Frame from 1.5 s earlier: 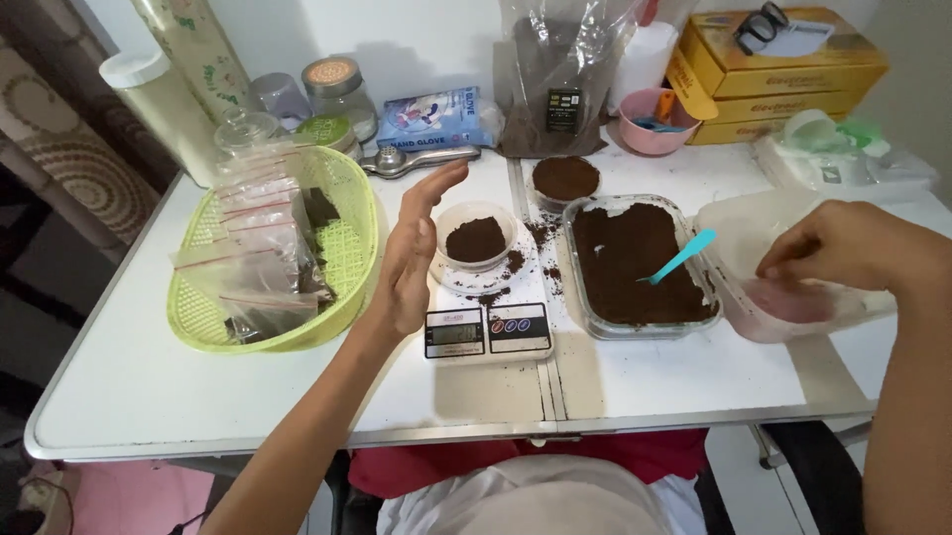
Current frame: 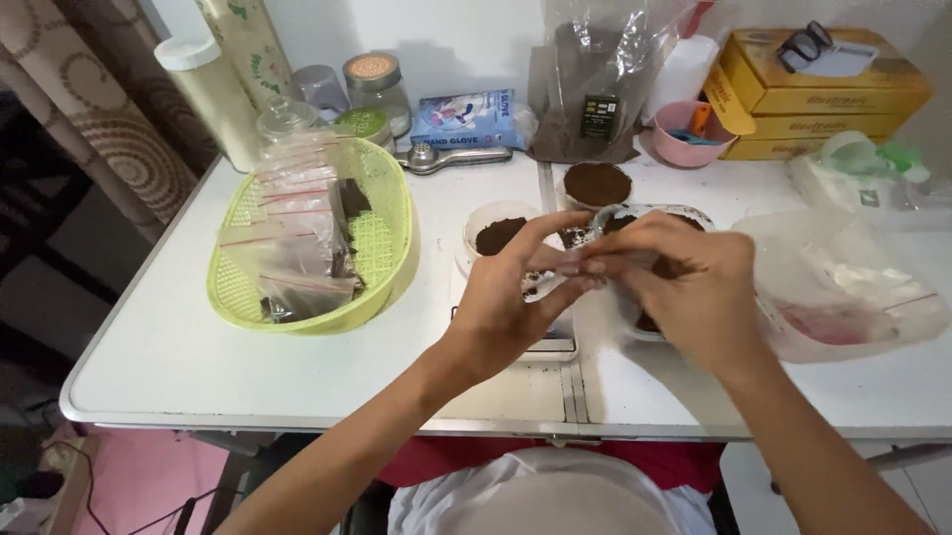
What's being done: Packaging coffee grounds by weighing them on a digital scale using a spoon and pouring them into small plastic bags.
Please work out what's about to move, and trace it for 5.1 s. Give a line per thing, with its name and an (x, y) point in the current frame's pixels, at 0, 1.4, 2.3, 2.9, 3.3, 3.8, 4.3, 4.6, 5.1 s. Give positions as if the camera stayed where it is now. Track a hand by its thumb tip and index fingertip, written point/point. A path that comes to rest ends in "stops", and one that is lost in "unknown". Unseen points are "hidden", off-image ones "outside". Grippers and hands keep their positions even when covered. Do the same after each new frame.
small clear zip bag: (573, 267) (570, 285) (486, 237) (452, 216) (453, 215) (463, 226) (476, 237) (476, 238) (463, 235)
turquoise plastic spoon: (710, 269) (710, 269) (710, 269) (653, 250) (698, 219) (560, 193) (529, 225) (528, 231) (540, 201)
left hand: (592, 284)/(598, 256) (591, 294)/(577, 210) (515, 251)/(473, 184) (485, 214)/(463, 174) (483, 211)/(472, 190) (489, 236)/(467, 204) (492, 231)/(468, 210) (508, 227)/(473, 209) (503, 236)/(467, 208)
right hand: (603, 261)/(591, 250) (580, 276)/(577, 270) (713, 221)/(729, 208) (654, 232)/(670, 261) (717, 190)/(721, 213) (583, 179)/(575, 182) (550, 215)/(541, 222) (545, 221)/(539, 227) (569, 185)/(564, 192)

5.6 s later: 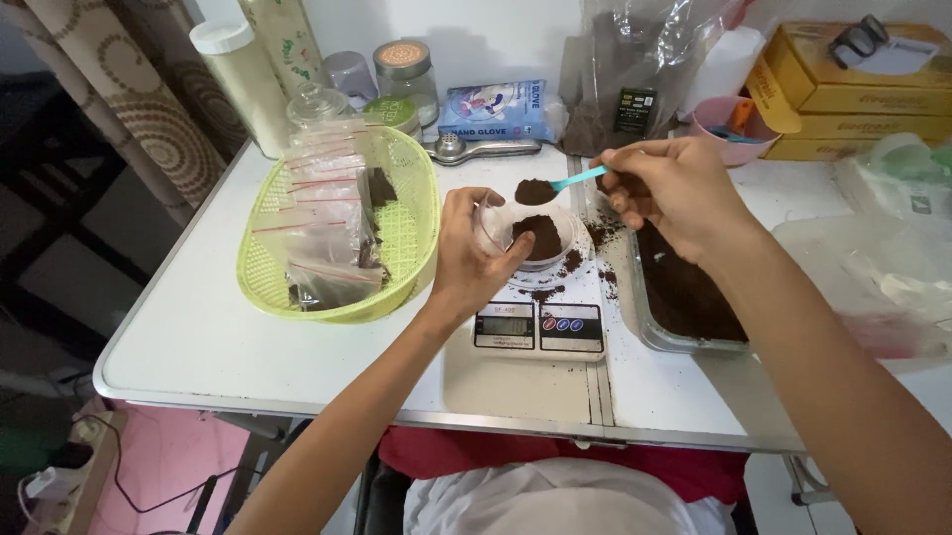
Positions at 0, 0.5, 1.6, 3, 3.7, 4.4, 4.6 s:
turquoise plastic spoon: (571, 180) (547, 198) (567, 224) (560, 202) (569, 192) (562, 211) (559, 222)
right hand: (605, 155)/(601, 164) (564, 177)/(558, 186) (591, 226)/(585, 220) (578, 185)/(574, 189) (590, 176)/(587, 190) (583, 217)/(576, 214) (582, 231)/(576, 226)

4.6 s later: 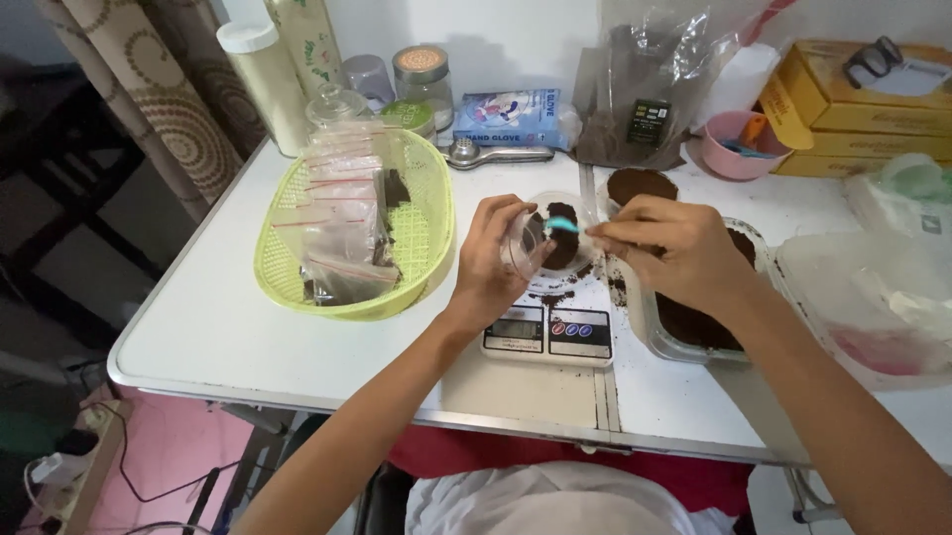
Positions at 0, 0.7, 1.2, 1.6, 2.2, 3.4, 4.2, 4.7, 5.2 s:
small clear zip bag: (524, 241) (514, 243) (510, 244) (514, 244) (516, 245) (524, 251) (533, 258) stops
turquoise plastic spoon: (577, 229) (581, 254) (593, 234) (600, 209) (552, 220) (593, 213) (588, 218) (591, 214) (587, 236)
left hand: (555, 244)/(532, 207) (545, 226)/(524, 219) (543, 237)/(521, 224) (548, 241)/(524, 230) (552, 245)/(524, 227) (566, 263)/(539, 216) (570, 261)/(548, 192) (572, 269)/(551, 199) (566, 265)/(552, 202)
right hand: (599, 239)/(593, 234) (597, 250)/(590, 253) (621, 227)/(613, 231) (632, 199)/(626, 204) (564, 214)/(557, 216) (607, 220)/(601, 213) (603, 230)/(598, 222) (608, 230)/(603, 223) (605, 255)/(594, 249)

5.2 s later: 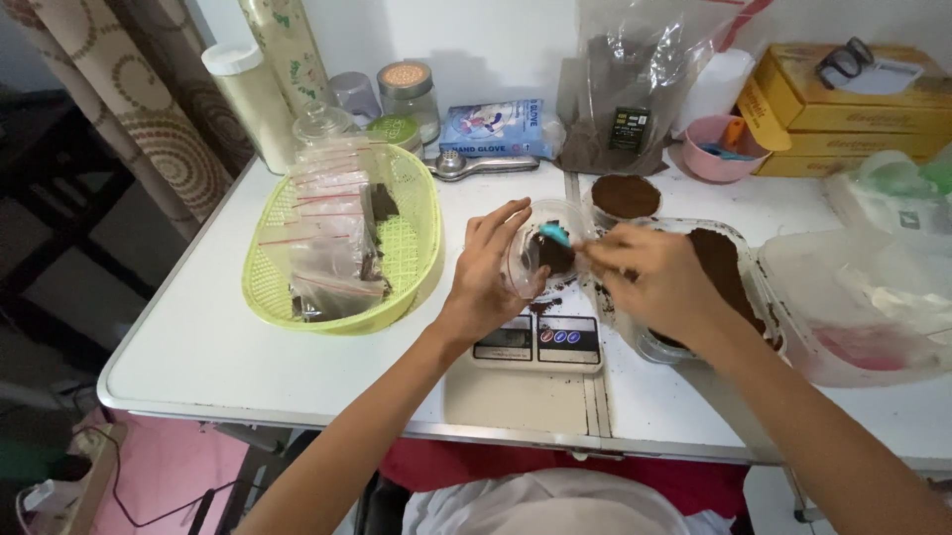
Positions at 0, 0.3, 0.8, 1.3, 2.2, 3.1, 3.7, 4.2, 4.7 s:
small clear zip bag: (519, 263) (515, 263) (514, 261) (515, 257) (502, 248) (502, 253) (506, 255) (505, 249) (542, 259)
turquoise plastic spoon: (568, 241) (571, 228) (567, 242) (574, 248) (573, 253) (565, 242) (535, 244) (729, 243) (742, 298)
small clear plastic weighing bowl: (553, 242) (548, 241) (546, 241) (548, 241) (552, 248) (550, 252) (546, 269) (557, 250) (603, 270)
left hand: (550, 270)/(533, 208) (548, 267)/(527, 207) (546, 269)/(526, 205) (547, 269)/(524, 205) (535, 250)/(520, 230) (537, 257)/(515, 241) (541, 271)/(521, 245) (522, 260)/(519, 231) (565, 281)/(561, 254)
right hand: (587, 258)/(575, 253) (592, 248)/(585, 240) (584, 264)/(573, 259) (587, 268)/(580, 261) (595, 252)/(586, 250) (587, 238)/(577, 236) (531, 255)/(521, 245) (745, 232)/(735, 235) (749, 277)/(768, 292)

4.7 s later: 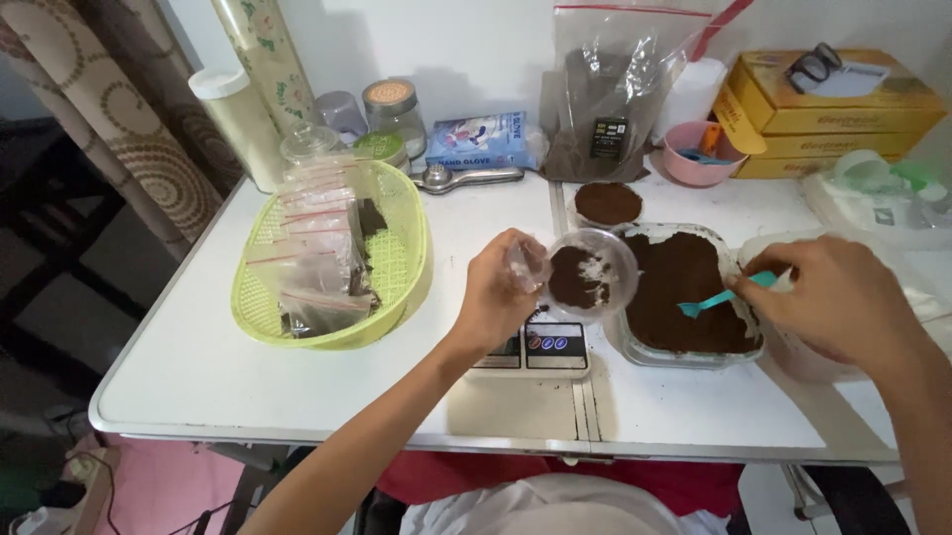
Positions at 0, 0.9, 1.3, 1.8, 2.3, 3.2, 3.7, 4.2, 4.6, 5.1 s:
small clear zip bag: (528, 266) (610, 239) (608, 240) (619, 222) (661, 240) (685, 242) (687, 239) (691, 237) (685, 233) (678, 217)
turquoise plastic spoon: (721, 297) (741, 304) stops
small clear plastic weighing bowl: (588, 275) (698, 218) (690, 226) (728, 210) (756, 188) (722, 195) (717, 199) (714, 205) (707, 205) (703, 183)
left hand: (551, 287)/(545, 261) (644, 223)/(635, 232) (642, 223)/(630, 223) (654, 213)/(639, 212) (693, 262)/(666, 232) (727, 266)/(685, 231) (725, 269)/(682, 224) (728, 264)/(686, 232) (726, 258)/(696, 201) (717, 237)/(683, 196)
right hand: (729, 276)/(749, 290) (687, 274)/(792, 121) (682, 281)/(821, 111) (699, 274)/(709, 145) (737, 260)/(712, 145) (754, 245)/(684, 159) (764, 240)/(678, 167) (774, 232)/(673, 166) (757, 232)/(657, 171) (753, 182)/(663, 147)

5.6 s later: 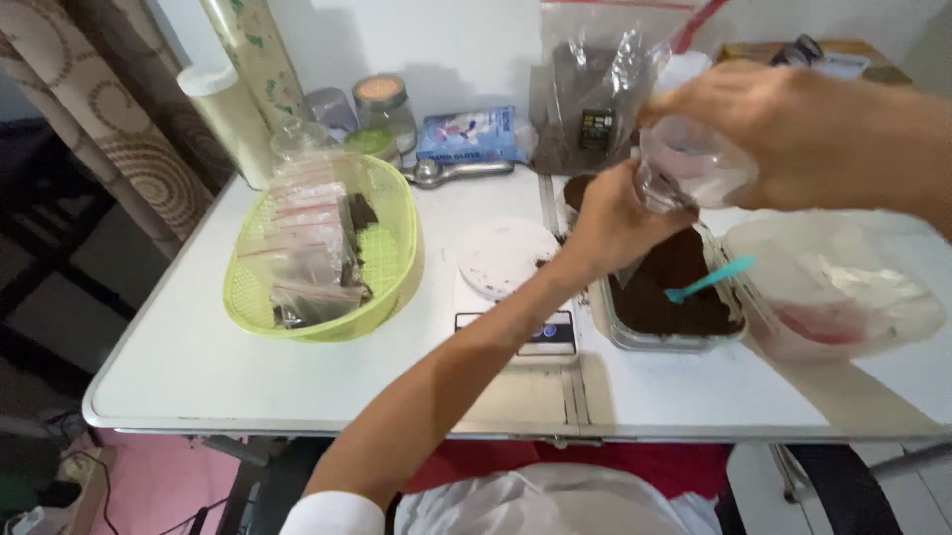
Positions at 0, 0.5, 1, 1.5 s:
small clear zip bag: (656, 199) (673, 197) (626, 168) (542, 140)
small clear plastic weighing bowl: (695, 159) (731, 127) (729, 91) (520, 248)
left hand: (695, 220)/(676, 182) (718, 217)/(698, 173) (657, 183)/(650, 162) (579, 157)/(536, 70)
right hand: (705, 185)/(646, 126) (736, 187)/(693, 65) (686, 164)/(739, 41) (497, 266)/(524, 200)

